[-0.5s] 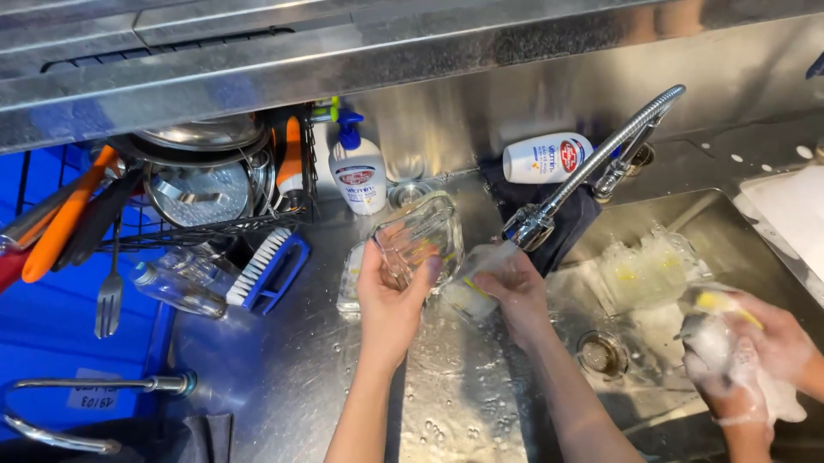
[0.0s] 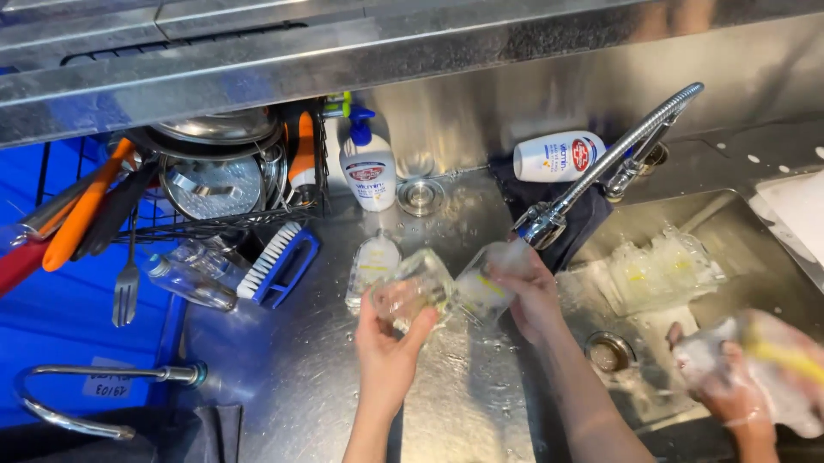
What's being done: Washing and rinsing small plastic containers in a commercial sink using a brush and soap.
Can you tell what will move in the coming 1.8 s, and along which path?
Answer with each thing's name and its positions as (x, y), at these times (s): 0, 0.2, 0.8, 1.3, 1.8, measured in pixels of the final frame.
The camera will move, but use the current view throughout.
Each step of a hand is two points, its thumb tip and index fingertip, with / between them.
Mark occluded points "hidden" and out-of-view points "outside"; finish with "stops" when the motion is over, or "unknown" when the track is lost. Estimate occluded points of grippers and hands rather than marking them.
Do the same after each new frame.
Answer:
clear flat bottle with yellow lettering: (412, 289) (425, 268) (481, 281) (464, 265) (446, 196)
clear flat bottle with yellow lettering: (488, 282) (522, 309) (553, 330) (528, 323) (480, 283)
left hand: (431, 314)/(398, 283) (421, 267)/(408, 267) (464, 273)/(491, 276) (464, 258)/(439, 276) (473, 211)/(429, 166)
right hand: (493, 280)/(503, 247) (534, 280)/(529, 262) (568, 302)/(557, 288) (536, 298)/(529, 290) (477, 285)/(498, 254)

